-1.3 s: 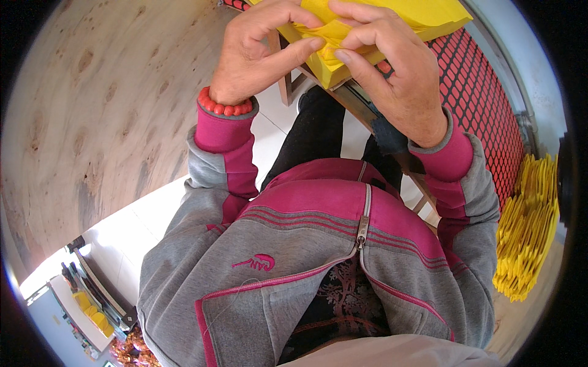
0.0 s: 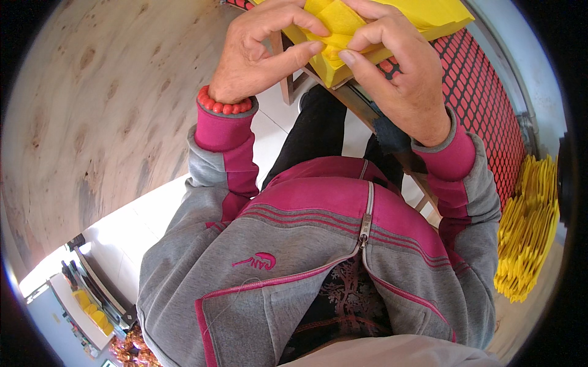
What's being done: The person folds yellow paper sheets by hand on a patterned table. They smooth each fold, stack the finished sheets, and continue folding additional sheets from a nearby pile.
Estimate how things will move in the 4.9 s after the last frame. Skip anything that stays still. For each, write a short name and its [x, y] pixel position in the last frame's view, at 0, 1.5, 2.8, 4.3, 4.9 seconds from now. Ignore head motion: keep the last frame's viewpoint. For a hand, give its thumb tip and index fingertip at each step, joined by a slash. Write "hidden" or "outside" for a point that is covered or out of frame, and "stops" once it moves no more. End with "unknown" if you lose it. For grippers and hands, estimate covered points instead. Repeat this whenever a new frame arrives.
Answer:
sheaf of yellow paper sheets: [386, 4] outside [365, 1] [369, 1] outside
left hand: [311, 47]/[318, 34] [316, 44]/[321, 28] [303, 10]/[298, 4] [305, 32]/[320, 25] [316, 32]/[312, 30]
right hand: [350, 58]/[361, 46] [347, 57]/[356, 47] [390, 150]/[391, 141] [351, 56]/[351, 46] [351, 57]/[356, 39]

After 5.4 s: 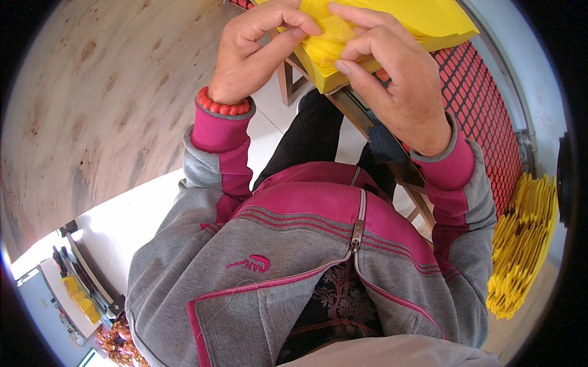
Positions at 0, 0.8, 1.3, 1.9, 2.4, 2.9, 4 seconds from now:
sheaf of yellow paper sheets: [372, 5] [373, 6] [375, 5] [373, 8] [378, 7] [304, 30] [364, 14]
left hand: [303, 39]/[308, 33] [299, 39]/[309, 35] [311, 42]/[310, 36] [297, 50]/[309, 39] [309, 47]/[311, 40] [282, 8]/outside [298, 28]/[320, 29]
right hand: [341, 65]/[352, 54] [344, 65]/[351, 54] [344, 66]/[353, 51] [343, 67]/[351, 56] [337, 46]/[336, 19] [358, 191]/[361, 180] [380, 146]/[383, 137]

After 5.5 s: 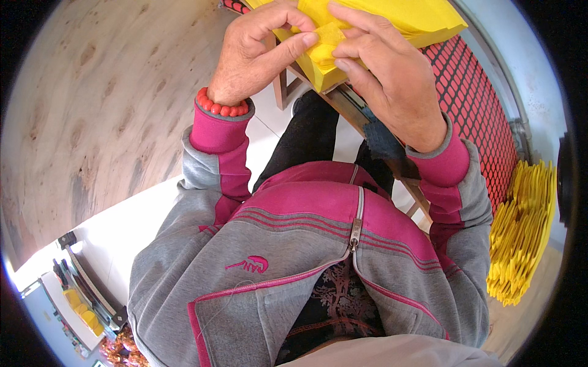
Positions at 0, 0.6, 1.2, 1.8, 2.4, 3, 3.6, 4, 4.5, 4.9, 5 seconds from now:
sheaf of yellow paper sheets: [372, 5] [373, 7] [375, 8] [371, 9] [369, 8] [356, 5] [357, 2] [358, 1] [345, 21] [299, 27] [299, 25]
left hand: [303, 40]/[302, 35] [303, 48]/[306, 40] [309, 43]/[304, 37] [301, 47]/[306, 38] [302, 47]/[308, 36] [303, 47]/[309, 37] [307, 48]/[310, 37] [307, 43]/[308, 36] [287, 22]/[291, 14] [280, 5]/outside [279, 5]/outside
right hand: [342, 63]/[346, 51] [342, 58]/[350, 48] [341, 57]/[346, 49] [340, 59]/[351, 48] [341, 60]/[348, 49] [342, 60]/[348, 47] [342, 58]/[347, 50] [343, 62]/[348, 44] [347, 172]/[351, 161] [379, 149]/[386, 135] [379, 148]/[387, 133]

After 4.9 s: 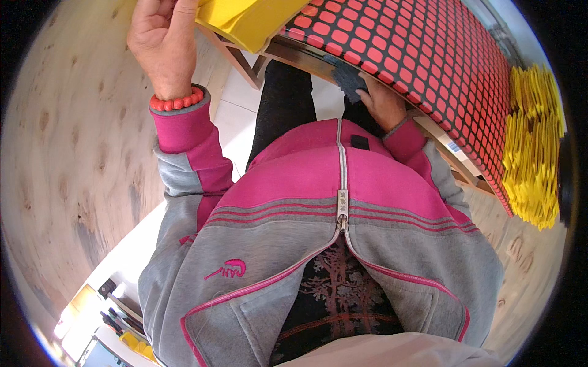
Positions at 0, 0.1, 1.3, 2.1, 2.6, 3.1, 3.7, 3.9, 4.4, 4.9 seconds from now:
sheaf of yellow paper sheets: [210, 6] [208, 4] outside outside outside outside outside outside outside outside
left hand: outside outside [222, 5]/outside [225, 14]/[214, 3] [200, 17]/[213, 1] [222, 4]/outside [216, 7]/outside [218, 6]/outside outside outside
right hand: [358, 93]/[360, 76] [358, 92]/[361, 74] outside outside outside [251, 17]/outside [251, 30]/[260, 6] [259, 26]/[262, 2] [253, 4]/outside outside

